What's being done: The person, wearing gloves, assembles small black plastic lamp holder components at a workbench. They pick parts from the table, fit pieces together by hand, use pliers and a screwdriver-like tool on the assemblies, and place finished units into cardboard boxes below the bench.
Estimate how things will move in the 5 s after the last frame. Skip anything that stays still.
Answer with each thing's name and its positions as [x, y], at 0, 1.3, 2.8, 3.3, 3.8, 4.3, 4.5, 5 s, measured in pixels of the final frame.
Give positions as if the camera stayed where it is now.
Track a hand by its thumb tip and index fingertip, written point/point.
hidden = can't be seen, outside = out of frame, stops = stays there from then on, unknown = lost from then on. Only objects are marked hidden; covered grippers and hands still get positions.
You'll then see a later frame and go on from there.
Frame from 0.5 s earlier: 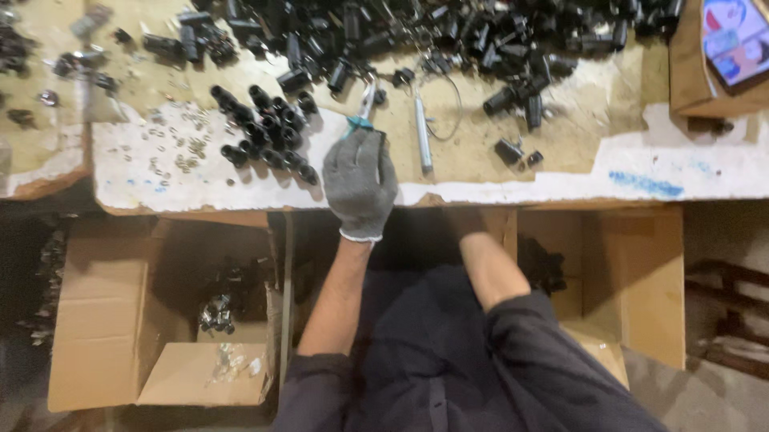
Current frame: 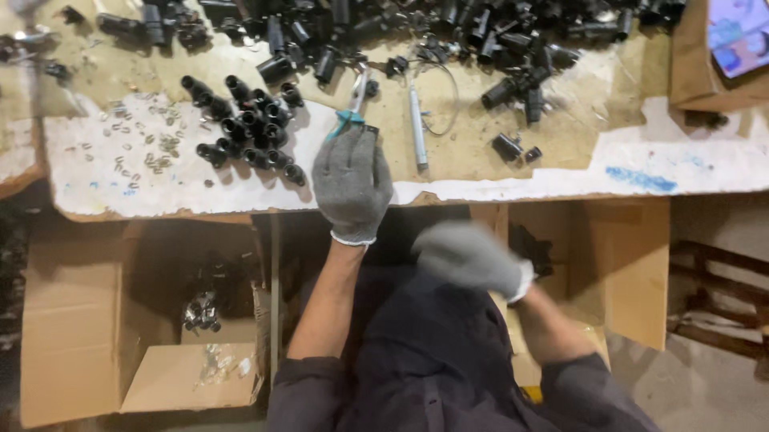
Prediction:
black plastic lamp holder: [326, 65] [326, 65] [326, 65] [326, 65] [324, 60] [460, 150] [460, 190] [477, 221]
right hand: [431, 251]/[424, 239] [452, 199]/[490, 183] [427, 152]/[439, 155] [413, 264]/[413, 251] [331, 61]/[319, 55] [418, 113]/[445, 124] [419, 161]/[452, 169] [440, 189]/[451, 206]

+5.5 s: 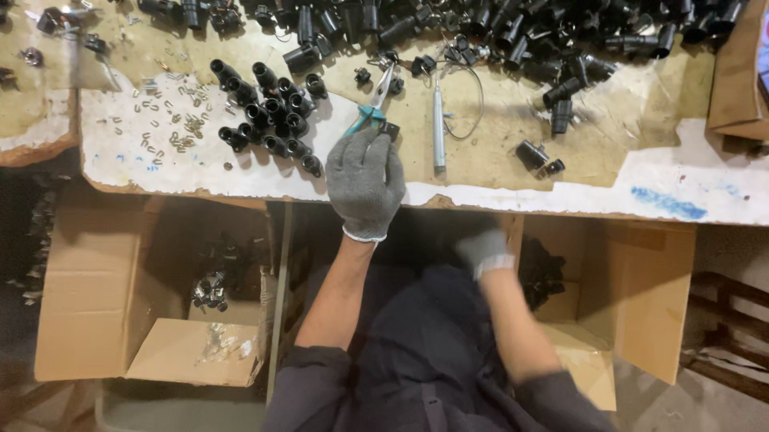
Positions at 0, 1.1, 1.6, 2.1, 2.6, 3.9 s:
black plastic lamp holder: [302, 58] [302, 58] [306, 53] [425, 48] [495, 221] hidden
right hand: [462, 219]/[462, 218] [388, 117]/[381, 103] [329, 48]/[310, 42] [390, 66]/[418, 37] [465, 187]/[482, 203] [427, 253]/[433, 241]

